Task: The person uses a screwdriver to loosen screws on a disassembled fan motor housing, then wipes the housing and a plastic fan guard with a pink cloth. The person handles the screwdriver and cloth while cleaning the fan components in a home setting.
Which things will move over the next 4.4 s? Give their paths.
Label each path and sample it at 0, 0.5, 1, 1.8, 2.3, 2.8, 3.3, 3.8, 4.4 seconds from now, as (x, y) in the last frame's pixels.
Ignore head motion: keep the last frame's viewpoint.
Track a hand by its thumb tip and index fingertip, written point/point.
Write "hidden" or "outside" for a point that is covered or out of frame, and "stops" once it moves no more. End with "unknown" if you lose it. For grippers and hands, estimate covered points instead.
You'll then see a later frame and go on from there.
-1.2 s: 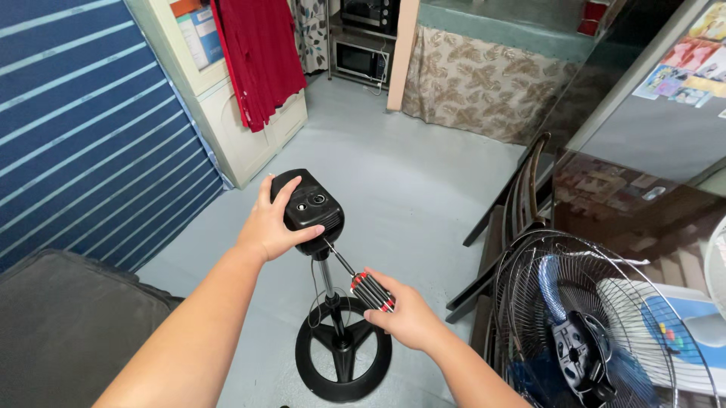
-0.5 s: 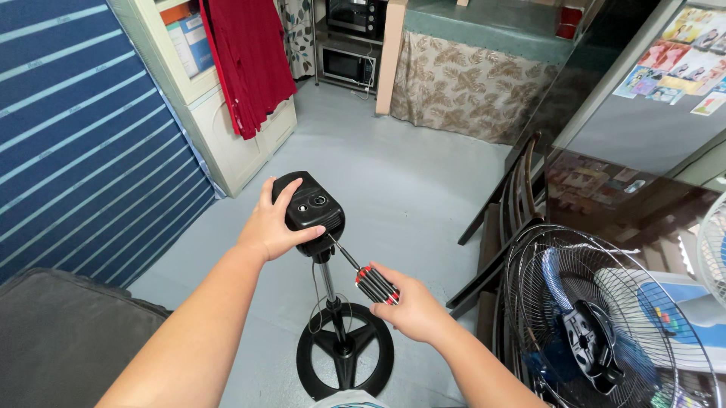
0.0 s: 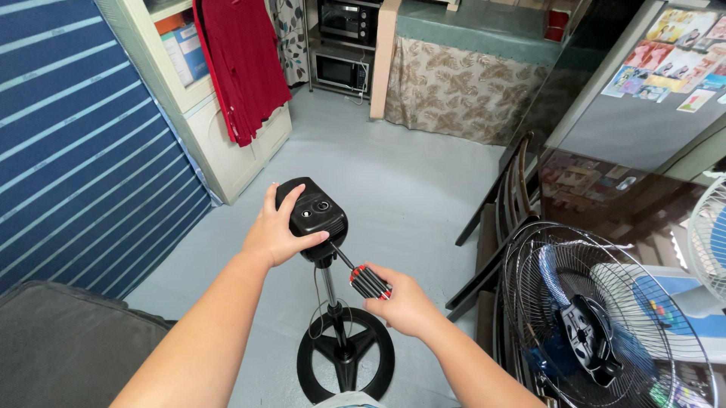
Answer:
red and black screwdriver: (365, 279) (368, 284) (377, 286) (419, 322) (436, 341) (432, 345) (434, 336) stops
black fan motor housing on stand: (313, 216) (316, 220) (322, 224) (358, 248) (366, 271) (354, 268) stops
left hand: (326, 240)/(301, 184) (328, 244)/(303, 187) (335, 249)/(311, 191) (375, 283)/(347, 220) (387, 293)/(332, 248) (365, 290)/(385, 302) (370, 283)/(377, 284) (364, 279)/(370, 283) (364, 280)/(367, 290)
right hand: (368, 303)/(367, 266) (369, 307)/(370, 266) (381, 312)/(378, 266) (419, 345)/(418, 303) (441, 368)/(432, 328) (437, 370)/(431, 321) (435, 359)/(431, 333) (438, 350)/(435, 320) (436, 349)/(435, 313)

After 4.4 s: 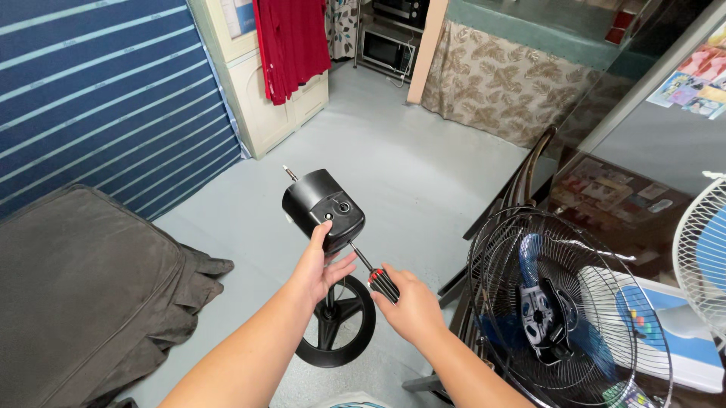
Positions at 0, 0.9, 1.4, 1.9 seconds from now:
right hand: (375, 295)/(385, 266) (373, 298)/(383, 267) (376, 279)/(368, 286) (374, 293)/(380, 257)

